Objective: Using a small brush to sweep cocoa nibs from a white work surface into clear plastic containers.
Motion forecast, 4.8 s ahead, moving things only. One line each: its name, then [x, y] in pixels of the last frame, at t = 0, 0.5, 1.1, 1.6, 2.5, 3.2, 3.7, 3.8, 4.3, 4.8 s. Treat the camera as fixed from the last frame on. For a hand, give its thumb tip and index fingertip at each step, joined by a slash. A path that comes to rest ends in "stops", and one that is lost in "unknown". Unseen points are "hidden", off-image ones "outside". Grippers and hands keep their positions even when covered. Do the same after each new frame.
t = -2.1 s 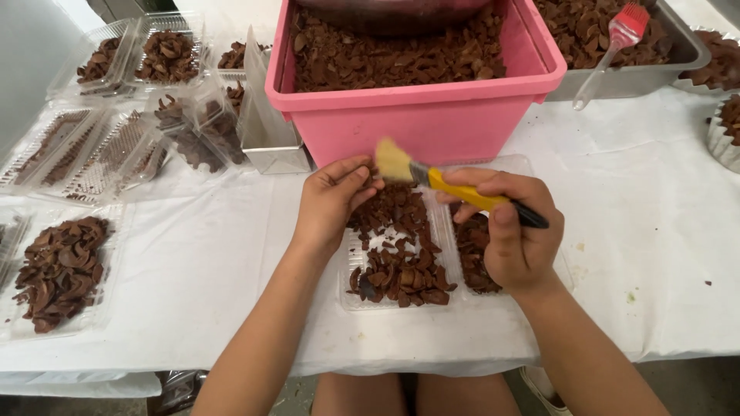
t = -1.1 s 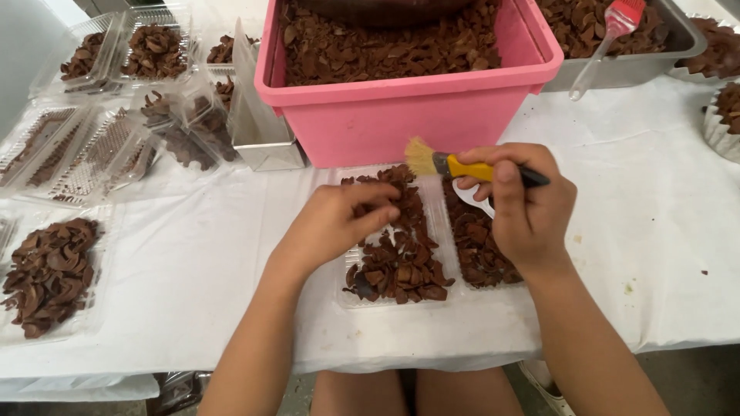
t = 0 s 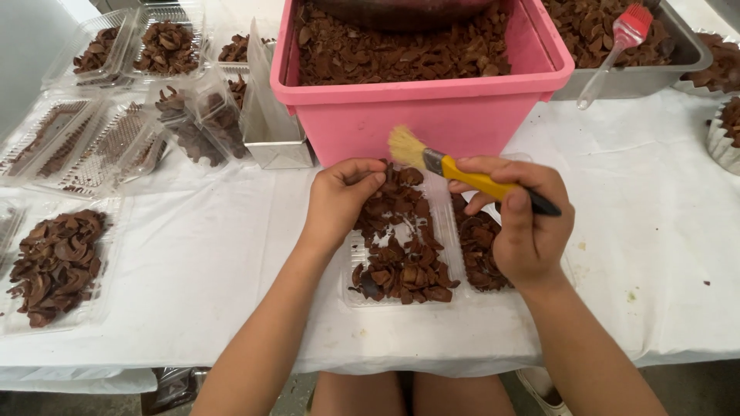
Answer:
yellow-handled brush: [465, 174] [440, 201] [487, 173] [469, 172] [460, 190] [464, 175] [487, 166] [477, 170] [476, 175] [436, 196]
left hand: [383, 178]/[384, 165] [374, 177]/[368, 156] [385, 209]/[398, 185] [406, 224]/[406, 182] [367, 161]/[363, 146] [362, 159]/[359, 143] [411, 264]/[422, 244] [409, 260]/[415, 247] [378, 217]/[387, 201] [370, 173]/[368, 152]
right hand: [523, 192]/[498, 179] [476, 196]/[461, 195] [552, 170]/[526, 165] [504, 165]/[493, 168] [522, 191]/[496, 186] [537, 189]/[505, 175] [551, 157]/[525, 157] [521, 162]/[504, 165] [519, 168]/[502, 170] [475, 200]/[456, 196]

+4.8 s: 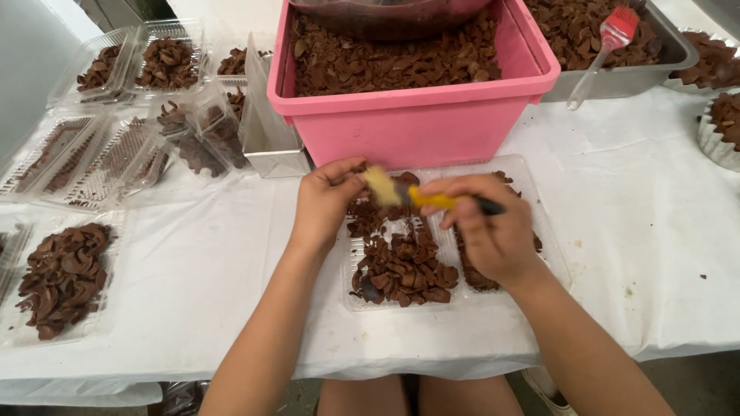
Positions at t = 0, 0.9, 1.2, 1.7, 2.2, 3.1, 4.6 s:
yellow-handled brush: [428, 199] [485, 168] [465, 173] [441, 180] [451, 181] [432, 195] [428, 198]
left hand: [365, 178]/[363, 159] [385, 210]/[400, 193] [389, 214]/[400, 199] [396, 223]/[382, 176] [385, 199]/[387, 181] [368, 175]/[367, 157] [362, 225]/[367, 210]
right hand: [465, 201]/[447, 198] [552, 164]/[526, 160] [500, 167]/[488, 167] [464, 177]/[452, 174] [481, 180]/[468, 175] [468, 200]/[448, 190] [444, 193]/[442, 195]

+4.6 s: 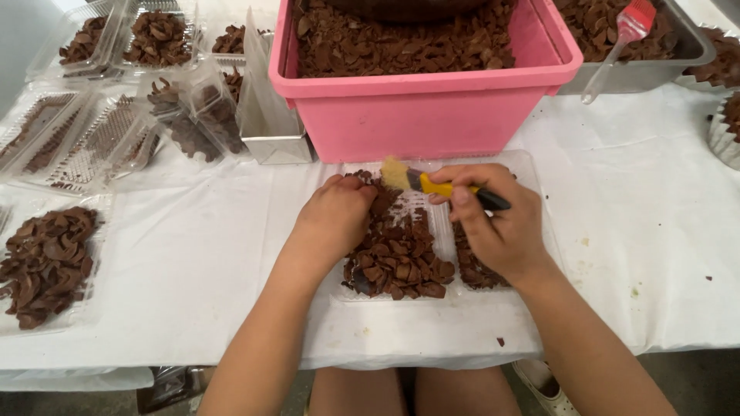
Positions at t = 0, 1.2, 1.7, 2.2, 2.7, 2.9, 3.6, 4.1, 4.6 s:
yellow-handled brush: [437, 187] [433, 193] [447, 178] [443, 171] [417, 188] [443, 173] [425, 191] [456, 184] [441, 172]
left hand: [362, 214]/[367, 198] [369, 167]/[367, 152] [366, 162]/[362, 149] [398, 239]/[414, 225] [382, 209]/[365, 171] [388, 202]/[375, 168] [372, 169]/[375, 153] [377, 171]/[380, 154] [356, 214]/[351, 177]
right hand: [455, 183]/[452, 185] [469, 191]/[460, 194] [489, 193]/[470, 188] [456, 168]/[447, 164] [436, 189]/[428, 188] [470, 172]/[457, 170] [460, 199]/[449, 197] [488, 178]/[472, 179] [452, 178]/[445, 176]

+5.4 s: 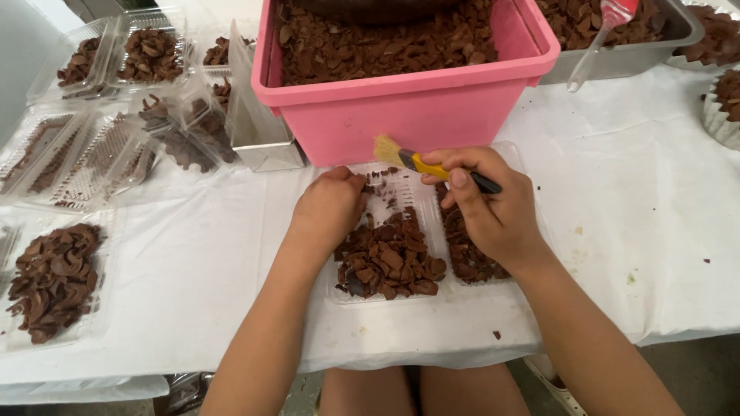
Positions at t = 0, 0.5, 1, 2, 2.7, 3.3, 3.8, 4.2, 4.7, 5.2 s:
yellow-handled brush: [430, 168] [423, 167] [426, 195] [438, 176] [415, 177] [425, 173] [404, 197] [424, 188] [420, 176] [406, 183]
left hand: [361, 200]/[361, 180] [360, 166]/[363, 151] [358, 162]/[363, 150] [408, 241]/[412, 232] [358, 201]/[354, 180] [359, 192]/[361, 183] [345, 152]/[344, 141] [340, 153]/[339, 141] [361, 183]/[374, 170] [355, 189]/[356, 184]
right hand: [455, 168]/[444, 169] [447, 166]/[438, 167] [459, 188]/[445, 190] [464, 168]/[454, 170] [439, 182]/[425, 183] [445, 174]/[435, 173] [434, 199]/[423, 198] [455, 186]/[437, 188] [428, 180]/[421, 174] [411, 189]/[405, 183]

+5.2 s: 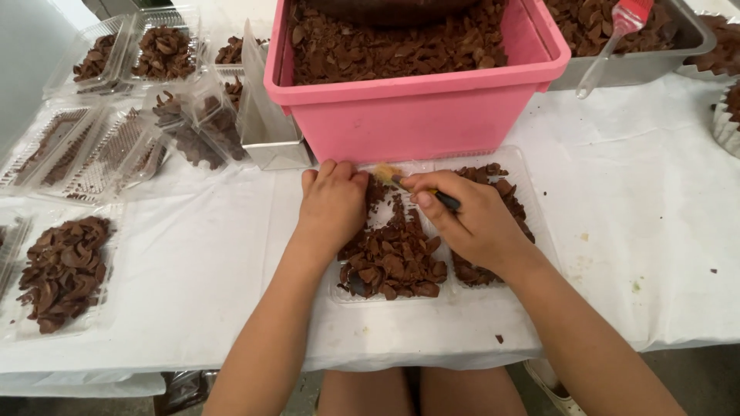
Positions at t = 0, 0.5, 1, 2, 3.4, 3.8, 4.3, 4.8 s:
yellow-handled brush: [412, 186] [423, 184] [446, 174] [425, 175] [439, 185] [426, 195] [444, 180] [444, 177]
left hand: [360, 191]/[361, 186] [394, 205]/[376, 173] [389, 200]/[386, 180] [370, 169]/[367, 153] [352, 230]/[348, 201] [361, 217]/[364, 202] [384, 218]/[379, 204] [367, 164]/[369, 152]
right hand: [417, 192]/[411, 186] [439, 184]/[426, 179] [464, 168]/[450, 167] [465, 205]/[444, 190] [450, 178]/[440, 176] [452, 186]/[433, 189] [473, 171]/[461, 177] [494, 190]/[470, 183]

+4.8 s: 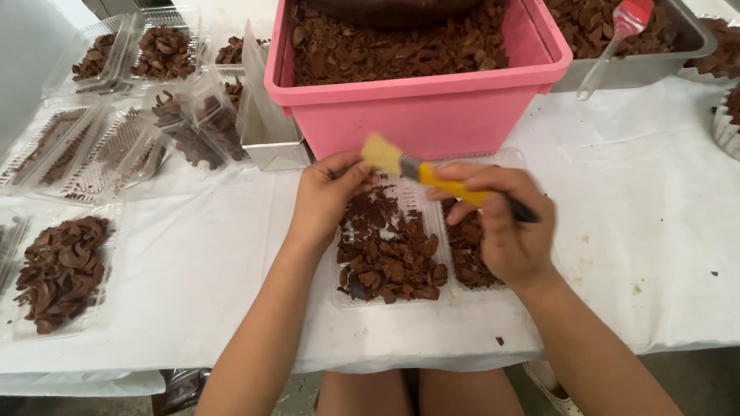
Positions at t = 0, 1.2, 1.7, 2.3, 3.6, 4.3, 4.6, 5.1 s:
yellow-handled brush: [446, 180] [446, 185] [420, 202] [448, 182] [425, 205] [480, 162] [492, 161] [591, 180]
left hand: [368, 165]/[370, 154] [406, 246]/[410, 228] [361, 224]/[356, 216] [380, 224]/[375, 202] [357, 167]/[355, 150] [377, 186]/[381, 171] [357, 177]/[362, 164] [351, 176]/[358, 160]
right hand: [496, 193]/[473, 186] [475, 175]/[462, 180] [440, 195]/[426, 197] [474, 173]/[459, 178] [455, 202]/[441, 203] [517, 154]/[497, 162] [536, 156]/[514, 161] [720, 110]/[662, 118]

